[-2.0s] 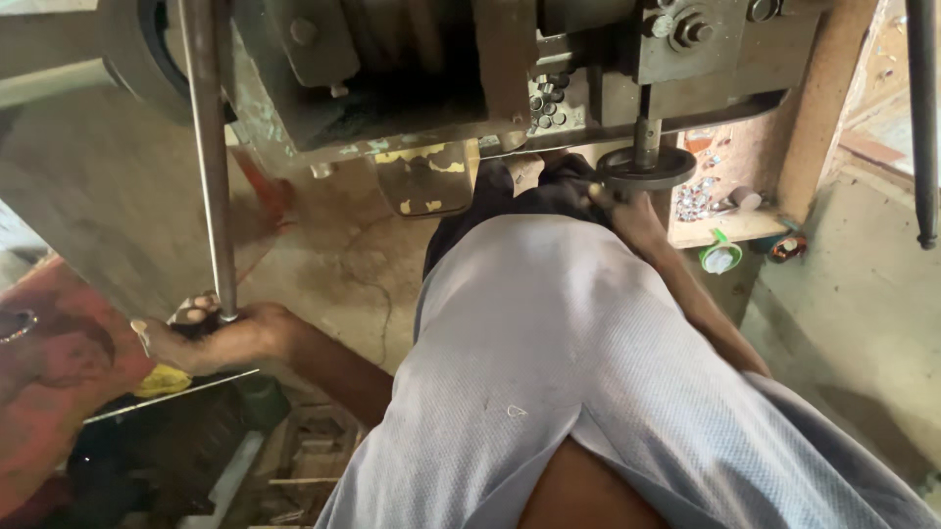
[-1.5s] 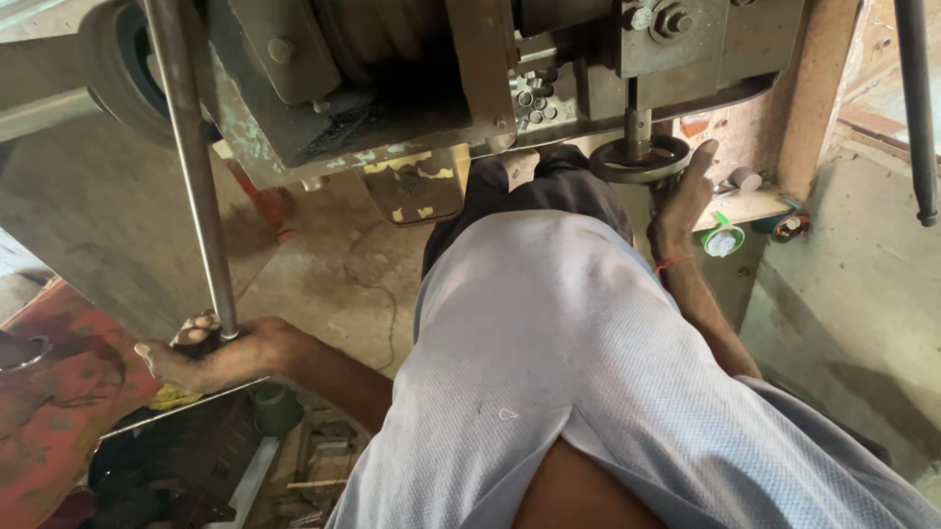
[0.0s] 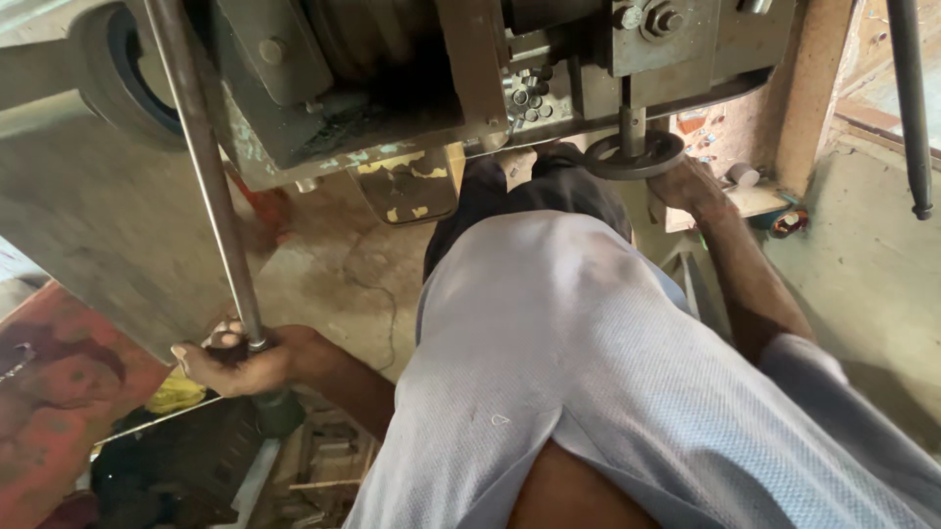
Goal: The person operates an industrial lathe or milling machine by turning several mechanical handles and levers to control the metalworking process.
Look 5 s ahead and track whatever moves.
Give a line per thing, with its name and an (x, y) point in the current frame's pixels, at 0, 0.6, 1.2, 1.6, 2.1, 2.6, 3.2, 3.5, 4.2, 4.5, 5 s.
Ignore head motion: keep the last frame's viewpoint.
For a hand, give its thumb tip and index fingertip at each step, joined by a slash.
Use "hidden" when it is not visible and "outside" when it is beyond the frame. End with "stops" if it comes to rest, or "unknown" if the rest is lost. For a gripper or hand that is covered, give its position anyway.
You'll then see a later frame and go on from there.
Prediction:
long steel lever: (210, 169) (207, 181) (263, 175) (261, 192) (267, 186) (265, 199) (259, 200) (258, 201) (242, 231) (249, 244) (198, 219)
dark metal handwheel: (634, 154) (633, 151) (655, 153) (637, 155) (617, 149) (620, 124) (610, 103) (610, 105) (606, 103) (602, 102) (613, 95)
left hand: (215, 351)/(182, 343) (193, 367)/(205, 349) (187, 306)/(199, 302) (196, 300)/(201, 289) (216, 255)/(222, 251) (226, 259)/(229, 254) (225, 266)/(231, 261) (222, 268)/(228, 266) (239, 351)/(256, 334) (255, 410)/(268, 365) (230, 419)/(229, 394)
right hand: (637, 166)/(634, 154) (612, 165)/(601, 158) (612, 161)/(600, 157) (600, 163)/(591, 156) (590, 144)/(581, 138) (606, 129)/(596, 123) (607, 117)/(597, 113) (596, 115)/(586, 110) (596, 124)/(582, 115) (587, 131)/(572, 121) (564, 138)/(553, 131)

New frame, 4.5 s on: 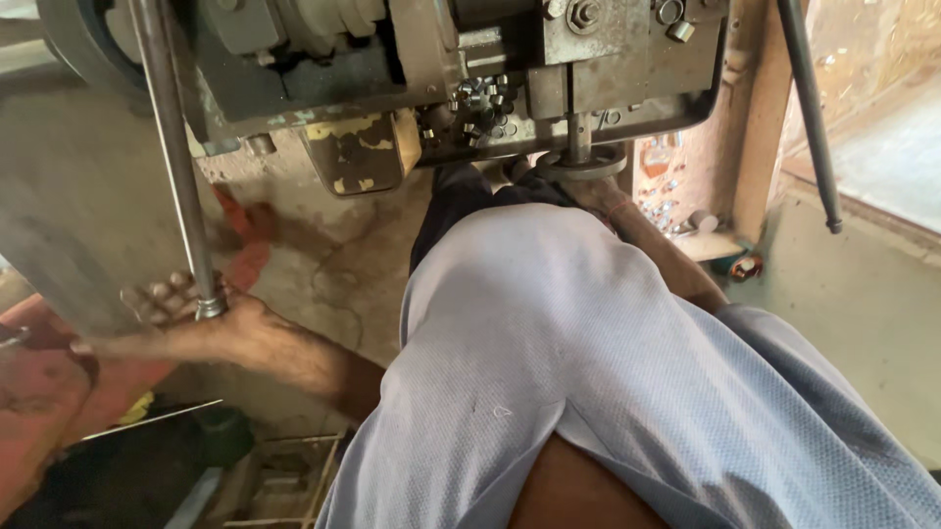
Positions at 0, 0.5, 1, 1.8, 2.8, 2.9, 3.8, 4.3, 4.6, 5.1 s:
long steel lever: (174, 140) (121, 82) (142, 20) (165, 28) (166, 34) (166, 33) (161, 38) stops
dark metal handwheel: (579, 163) (594, 158) (607, 199) (604, 234) stops
left hand: (91, 336)/(133, 289) (50, 336)/(62, 305) (2, 267)/(50, 254) outside/(44, 248) outside/(28, 237) outside/(24, 235) outside/(23, 237) outside/(14, 235) outside/(13, 235) outside/(27, 236)
right hand: (558, 183)/(548, 169) (541, 179)/(531, 169) (630, 222)/(618, 231) (666, 248)/(617, 241) (589, 234)/(586, 226) (626, 255)/(616, 250) (610, 244)/(601, 240) (667, 245)/(622, 230) (667, 244)/(612, 248) (561, 231)/(556, 234)

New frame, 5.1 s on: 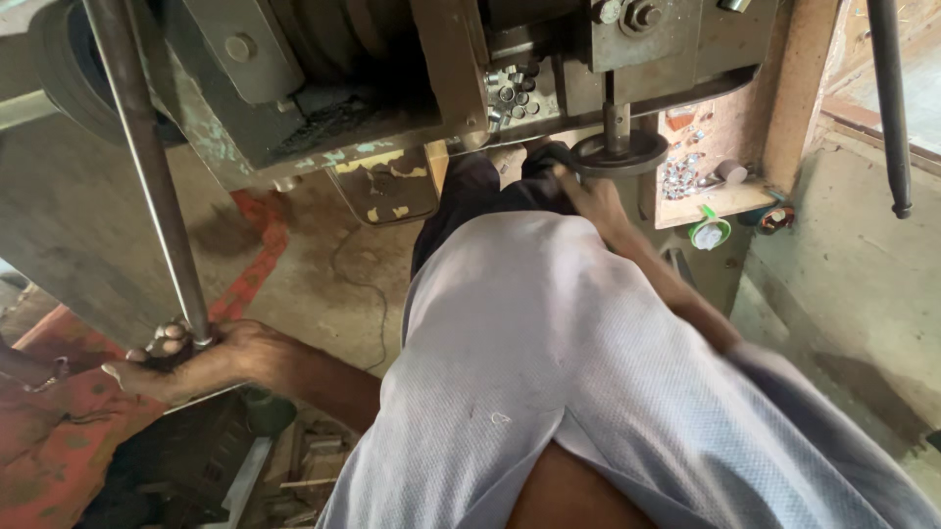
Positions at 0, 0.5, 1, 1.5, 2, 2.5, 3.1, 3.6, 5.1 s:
long steel lever: (151, 165) (159, 165) (151, 169) (154, 168) (154, 172) (153, 174) (174, 170) (150, 168) (158, 170)
left hand: (113, 373)/(137, 351) (124, 373)/(156, 358) (104, 377)/(132, 354) (107, 378)/(136, 355) (109, 378)/(127, 355) (110, 381)/(137, 359) (152, 381)/(179, 357) (107, 377)/(135, 357) (119, 376)/(133, 357)
right hand: (577, 165)/(576, 168) (600, 175)/(595, 175) (621, 180)/(606, 158) (677, 151)/(635, 173) (689, 137)/(657, 158) (581, 160)/(581, 150) (620, 160)/(619, 151) (615, 157)/(608, 162) (642, 170)/(633, 170)

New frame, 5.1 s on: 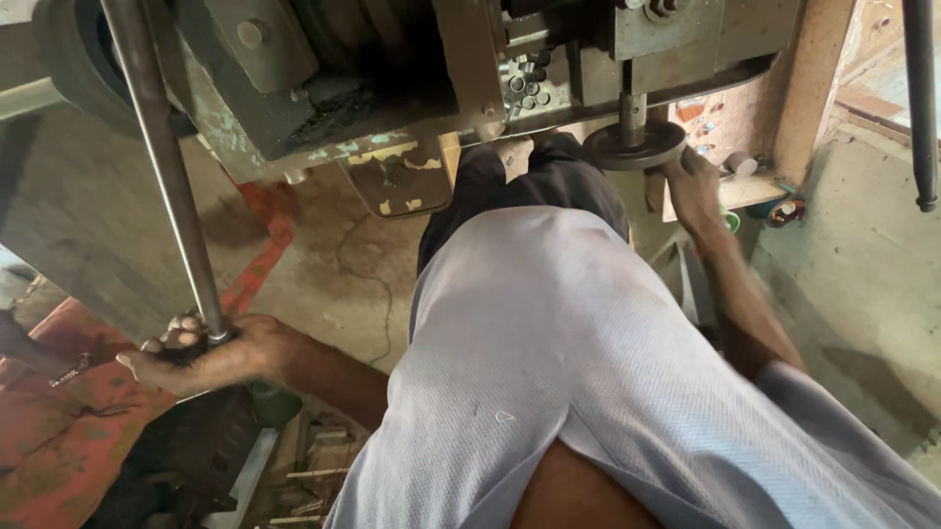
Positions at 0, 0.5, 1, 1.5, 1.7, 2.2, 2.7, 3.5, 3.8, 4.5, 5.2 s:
left hand: (130, 365)/(144, 346) (151, 366)/(166, 343) (115, 365)/(148, 348) (125, 366)/(122, 344) (124, 364)/(124, 343) (121, 368)/(148, 348) (146, 366)/(167, 350) (112, 368)/(134, 348) (117, 368)/(135, 347) (123, 363)/(145, 347) (145, 363)/(161, 345)
right hand: (654, 161)/(644, 161) (616, 162)/(613, 148) (600, 163)/(601, 154) (714, 122)/(648, 130) (716, 124)/(648, 137) (580, 169)/(583, 159) (600, 164)/(607, 154) (595, 166)/(596, 168) (694, 130)/(652, 126) (600, 165)/(593, 179) (618, 154)/(625, 144)

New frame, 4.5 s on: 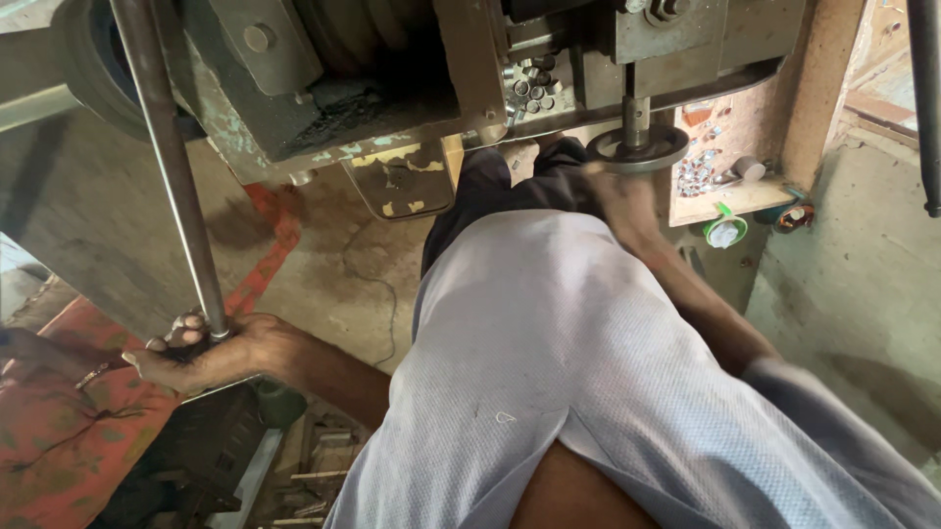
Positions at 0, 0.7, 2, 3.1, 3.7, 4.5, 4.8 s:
long steel lever: (174, 162) (182, 158) (168, 160) (179, 164) (188, 160) (180, 150) (162, 137)
left hand: (131, 360)/(152, 344) (152, 359)/(168, 343) (122, 358)/(156, 346) (162, 365)/(174, 345) (173, 361)/(180, 337) (152, 362)/(182, 346) (132, 356)/(162, 344)
right hand: (605, 166)/(598, 180) (622, 156)/(630, 145) (723, 126)/(658, 144) (637, 156)/(637, 147) (603, 158)/(602, 148) (587, 161)/(599, 158) (651, 172)/(641, 181)

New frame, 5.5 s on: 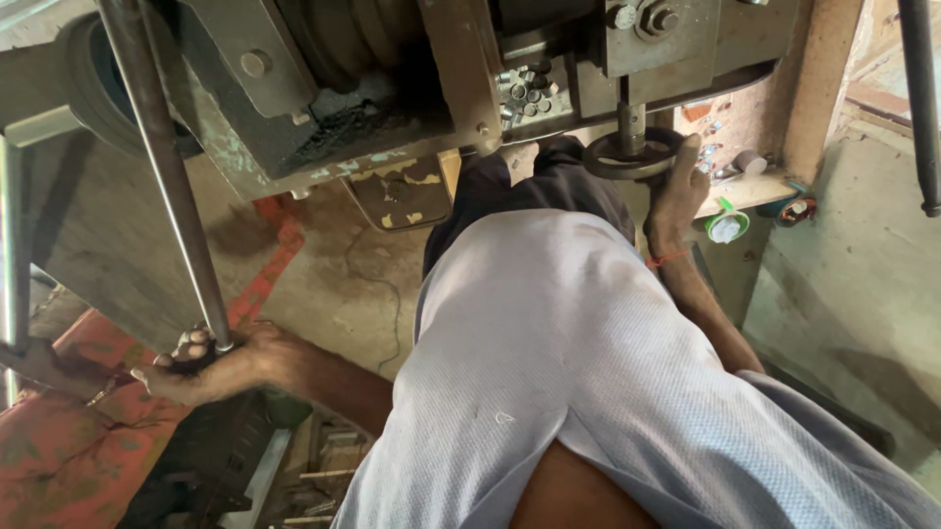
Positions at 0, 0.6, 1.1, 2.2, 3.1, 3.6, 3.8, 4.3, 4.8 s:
long steel lever: (168, 166) (170, 168) (168, 174) (171, 172) (174, 177) (177, 178) (186, 180) (172, 176) (178, 177)
left hand: (141, 377)/(170, 361) (142, 381)/(167, 361) (145, 380)/(172, 364) (135, 380)/(150, 359) (142, 380)/(163, 362) (143, 376)/(167, 362) (166, 376)/(171, 355) (139, 378)/(160, 361) (143, 377)/(159, 359)
right hand: (695, 136)/(651, 136) (706, 142)/(663, 161) (657, 171)/(645, 179) (602, 175)/(596, 190) (687, 151)/(647, 178) (643, 185)/(628, 187) (606, 184)/(604, 181) (629, 181)/(620, 179) (676, 151)/(641, 164)

